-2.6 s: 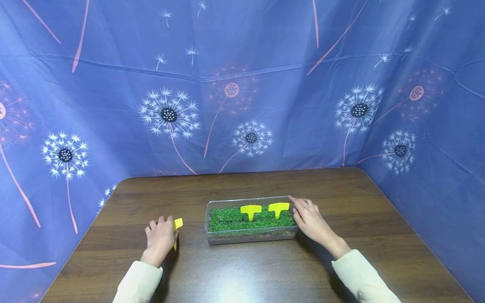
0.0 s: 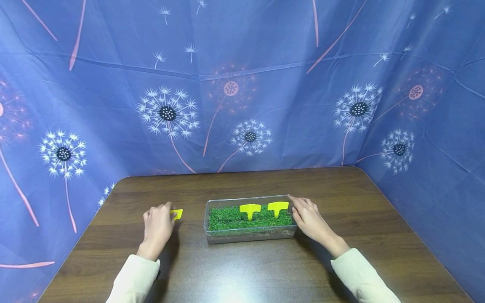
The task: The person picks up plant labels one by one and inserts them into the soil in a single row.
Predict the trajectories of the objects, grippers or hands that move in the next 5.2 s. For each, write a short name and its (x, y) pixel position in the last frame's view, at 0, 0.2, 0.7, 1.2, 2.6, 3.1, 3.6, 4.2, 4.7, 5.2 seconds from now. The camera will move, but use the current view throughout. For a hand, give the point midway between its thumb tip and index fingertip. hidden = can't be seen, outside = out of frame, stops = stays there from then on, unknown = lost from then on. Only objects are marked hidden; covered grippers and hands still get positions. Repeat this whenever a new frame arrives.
yellow T-shaped plant label: (175, 215) (178, 211) (185, 202) (194, 191) (223, 204) (225, 208) stops
left hand: (176, 214) (179, 211) (185, 202) (194, 190) (224, 202) (227, 205) stops

